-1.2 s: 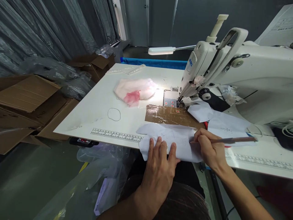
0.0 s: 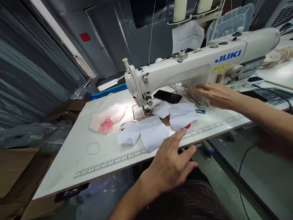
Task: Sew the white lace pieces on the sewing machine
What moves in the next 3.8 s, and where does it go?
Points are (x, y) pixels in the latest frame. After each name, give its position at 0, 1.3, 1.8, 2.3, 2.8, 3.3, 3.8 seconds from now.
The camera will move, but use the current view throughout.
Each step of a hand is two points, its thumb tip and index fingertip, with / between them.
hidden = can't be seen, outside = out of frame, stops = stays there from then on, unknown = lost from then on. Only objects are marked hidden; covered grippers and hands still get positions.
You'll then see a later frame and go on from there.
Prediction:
white pattern piece: (177, 113) outside outside outside outside hidden hidden
left hand: (197, 164)/(194, 148) outside (208, 180)/(219, 185) (199, 175)/(204, 173) (200, 175)/(203, 171) (200, 177)/(197, 170) (200, 177)/(198, 170)
right hand: (208, 96)/(192, 90) outside unknown

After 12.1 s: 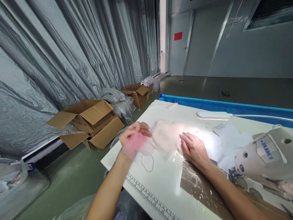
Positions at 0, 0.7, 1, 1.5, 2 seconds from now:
small bright pink mesh piece: (134, 144) (145, 142) (149, 141) (154, 140) (181, 177)
stack of pale pink mesh pieces: (169, 136) (169, 131) (166, 131) (167, 132) (174, 140)
left hand: (140, 132)/(137, 136) (164, 145)/(169, 142) (163, 148)/(168, 143) (165, 144)/(163, 134) (186, 160)/(193, 150)
right hand: (183, 142)/(178, 137) (201, 134)/(194, 129) (176, 141)/(173, 127) (182, 140)/(180, 130) (205, 179)/(184, 162)

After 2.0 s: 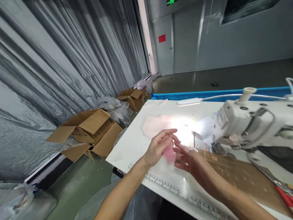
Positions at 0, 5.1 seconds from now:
left hand: (169, 137)/(175, 131) (149, 118)/(152, 120)
right hand: (185, 148)/(172, 142) (163, 126)/(160, 113)

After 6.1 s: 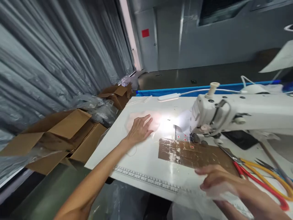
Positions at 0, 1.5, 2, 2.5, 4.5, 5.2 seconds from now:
sheer white mesh piece: (208, 199) (192, 151) (191, 151) (190, 151) (189, 150) (186, 148)
left hand: (153, 131)/(153, 121) (178, 135)/(174, 137) (176, 133)/(170, 135) (187, 156)/(191, 159) (179, 136)/(171, 138) (178, 141)/(180, 137)
right hand: (214, 198)/(207, 193) (199, 141)/(200, 148) (200, 139)/(200, 146) (196, 147)/(201, 162) (197, 144)/(198, 149) (199, 141)/(200, 143)

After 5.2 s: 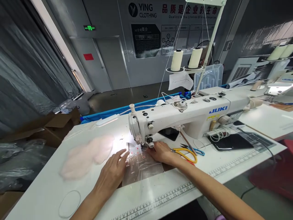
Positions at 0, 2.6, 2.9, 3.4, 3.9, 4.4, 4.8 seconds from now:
sheer white mesh piece: (137, 164) (133, 167) (134, 166) (132, 169) (133, 169) (132, 168) (135, 166)
white lace-trimmed fabric piece: hidden (164, 148) (160, 160) (161, 160) (170, 146) (177, 133) (177, 133)
left hand: (127, 161)/(129, 156) (129, 165)/(127, 157) (130, 166)/(128, 159) (130, 165)/(128, 159) (129, 162)/(127, 159) (128, 169)/(127, 159) (137, 193)/(141, 185)
right hand: (147, 151)/(149, 152) (165, 150)/(166, 150) (155, 168)/(157, 166) (154, 169)/(159, 169) (168, 148)/(173, 150) (154, 159)/(148, 156) (147, 166)/(140, 164)

